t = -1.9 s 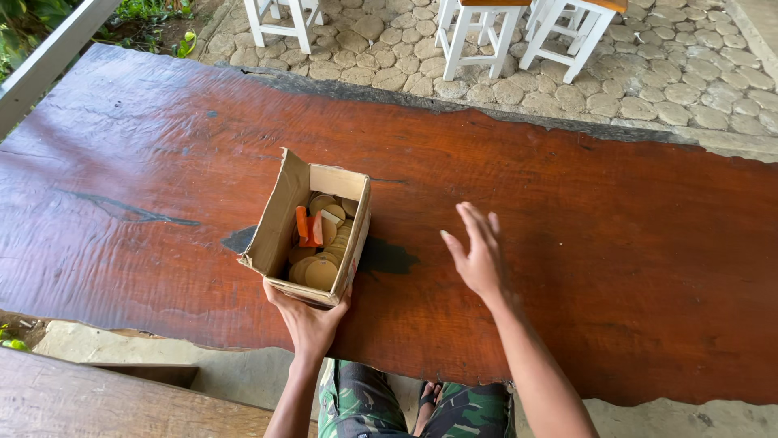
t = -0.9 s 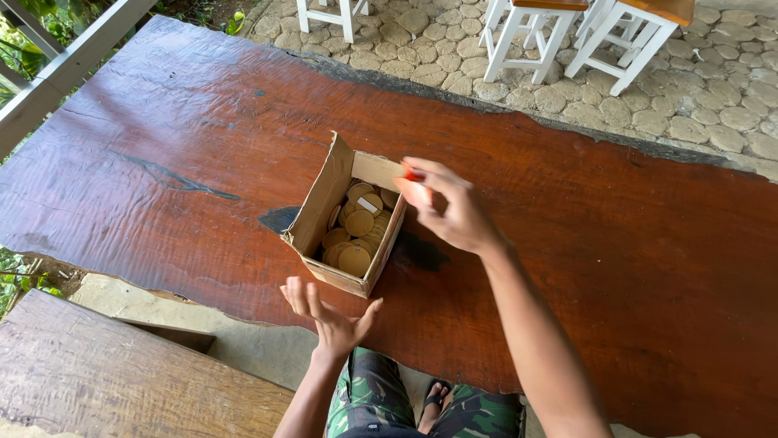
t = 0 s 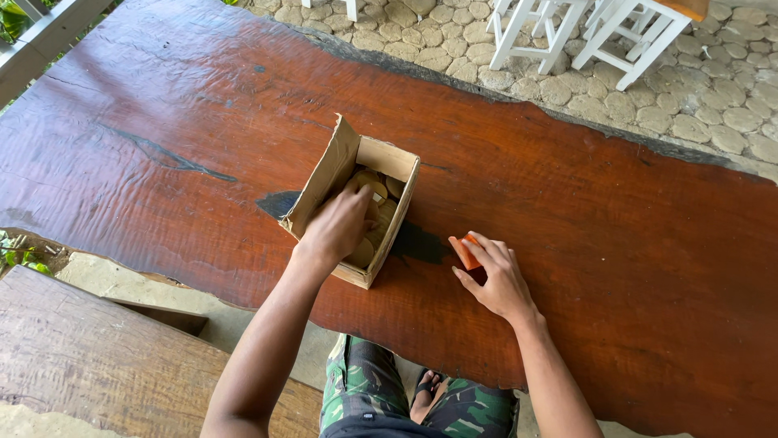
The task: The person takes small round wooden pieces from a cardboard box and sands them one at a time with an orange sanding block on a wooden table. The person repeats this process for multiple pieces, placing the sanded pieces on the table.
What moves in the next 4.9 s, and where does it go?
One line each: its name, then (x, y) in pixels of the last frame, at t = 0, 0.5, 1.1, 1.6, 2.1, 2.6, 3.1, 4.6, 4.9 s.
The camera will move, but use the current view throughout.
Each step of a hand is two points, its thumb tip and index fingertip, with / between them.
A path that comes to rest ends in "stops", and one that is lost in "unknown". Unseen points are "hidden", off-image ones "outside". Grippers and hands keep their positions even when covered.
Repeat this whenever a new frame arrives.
folded orange sandpaper: (467, 252) (496, 246) (553, 249) (552, 243) (546, 250) (535, 247) (525, 249) (530, 241) (513, 246)
small round wooden disc: hidden (394, 203) (478, 251) (506, 230) (511, 233) (514, 236) (513, 233) stops
left hand: (369, 227)/(366, 204) (403, 214)/(398, 198) (486, 243)/(478, 240) (511, 222)/(503, 221) (508, 232)/(503, 232) (513, 234)/(508, 234) (512, 232)/(507, 233) stops
right hand: (456, 271)/(463, 243) (482, 251)/(492, 238) (544, 251)/(550, 252) (543, 247)/(545, 249) (541, 257)/(544, 253) (532, 255)/(529, 238) (528, 255)/(527, 240) (529, 260)/(526, 238) (516, 265)/(507, 243)

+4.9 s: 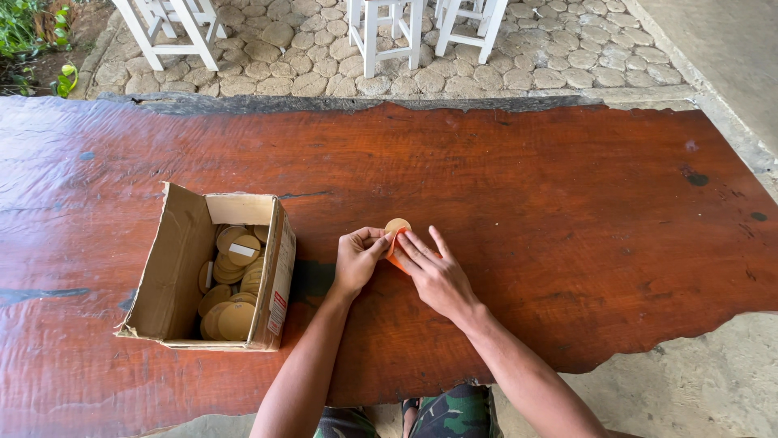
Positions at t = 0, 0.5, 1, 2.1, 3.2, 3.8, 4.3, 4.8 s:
folded orange sandpaper: (399, 249) (401, 248) (405, 242) (407, 243) (410, 238) (399, 252) (398, 252) (410, 241)
right hand: (412, 265)/(394, 247) (411, 264)/(396, 246) (416, 261)/(402, 241) (417, 263)/(403, 241) (421, 260)/(407, 238) (411, 269)/(391, 250) (413, 269)/(390, 250) (420, 261)/(403, 241)

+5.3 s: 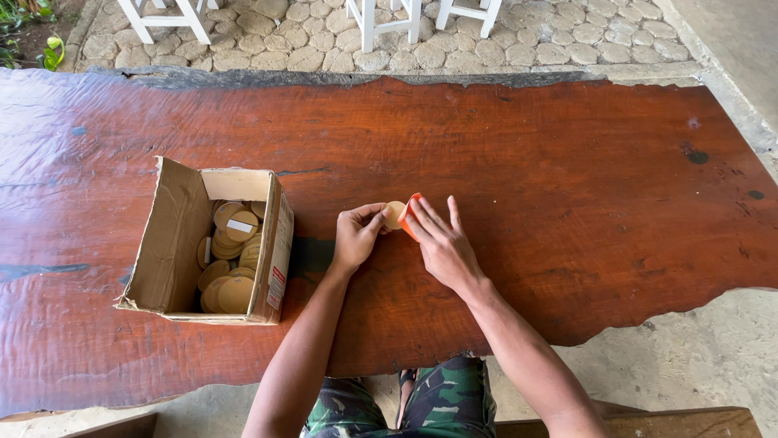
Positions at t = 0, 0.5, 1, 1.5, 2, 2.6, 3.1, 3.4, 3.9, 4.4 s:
folded orange sandpaper: (410, 214) (398, 228) (396, 234) (406, 222) (410, 216) (396, 234) (401, 223) (395, 237) (404, 222) (397, 231)
right hand: (422, 235)/(404, 217) (412, 244)/(391, 229) (411, 248)/(387, 234) (418, 240)/(400, 221) (422, 234)/(406, 216) (411, 248)/(388, 232) (416, 241)/(397, 224) (411, 250)/(388, 237) (418, 241)/(398, 224) (415, 246)/(391, 231)

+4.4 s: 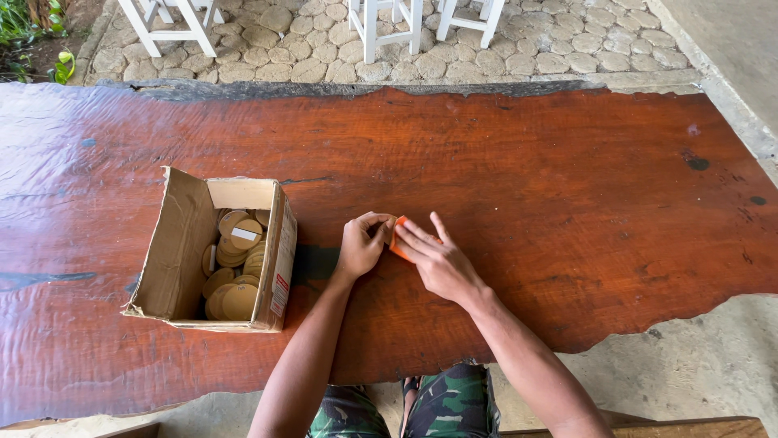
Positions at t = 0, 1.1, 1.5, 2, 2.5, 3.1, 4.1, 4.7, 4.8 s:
folded orange sandpaper: (399, 238) (403, 231) (402, 233) (399, 237) (412, 223) (402, 234) (416, 218) (402, 229) (410, 222)
right hand: (416, 253)/(392, 238) (419, 250)/(396, 234) (419, 251)/(396, 234) (418, 253)/(394, 238) (427, 245)/(409, 224) (419, 252)/(396, 233) (430, 242)/(412, 221) (423, 249)/(397, 231) (428, 245)/(406, 226)

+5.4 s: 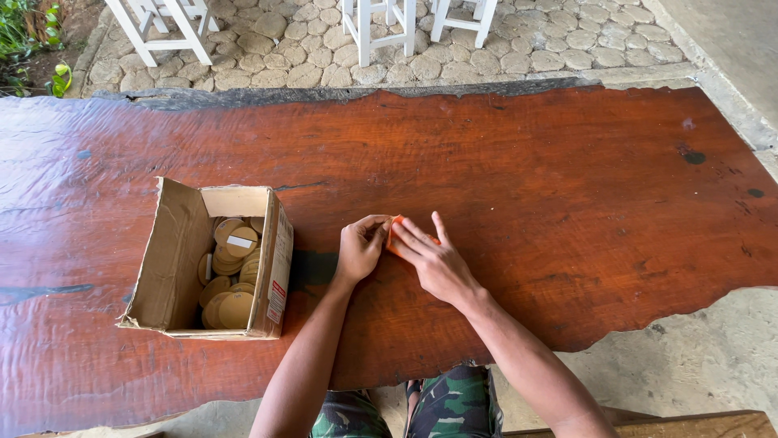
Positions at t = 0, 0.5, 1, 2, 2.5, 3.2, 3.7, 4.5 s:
folded orange sandpaper: (395, 236) (407, 223) (395, 239) (423, 216) (404, 253) stops
small round wooden disc: (390, 227) (394, 228) (392, 224) (391, 220) (397, 220) (409, 234) (460, 211) (501, 213)
right hand: (416, 254)/(392, 240) (426, 248)/(401, 230) (417, 258)/(389, 246) (437, 242)/(420, 218) (388, 275)/(395, 247) (406, 249)/(413, 215) (447, 226)/(468, 202) (487, 220)/(512, 210)

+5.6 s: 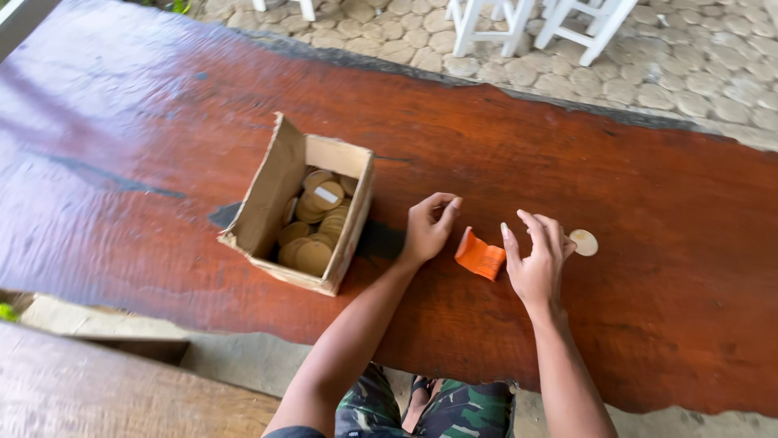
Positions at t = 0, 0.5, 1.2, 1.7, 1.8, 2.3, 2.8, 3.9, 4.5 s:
folded orange sandpaper: (480, 254) (480, 254) (476, 254) (469, 237) (468, 236) (479, 242) (494, 236) (493, 226) (492, 229)
small round wooden disc: hidden hidden hidden hidden hidden (325, 198) (399, 214) (467, 218) (467, 222)
left hand: (455, 201)/(460, 199) (449, 214)/(454, 195) (323, 221)/(327, 224) (334, 200)/(332, 199) (332, 195)/(331, 197) (304, 194)/(309, 198) (393, 219)/(405, 211) (478, 213)/(474, 208) (468, 211)/(464, 210)
right hand: (503, 230)/(518, 213) (469, 214)/(474, 216) (462, 277)/(474, 242) (465, 258)/(472, 245) (464, 256)/(472, 247) (474, 252)/(486, 257) (490, 243)/(490, 238) (498, 235)/(495, 224) (498, 240)/(493, 229)

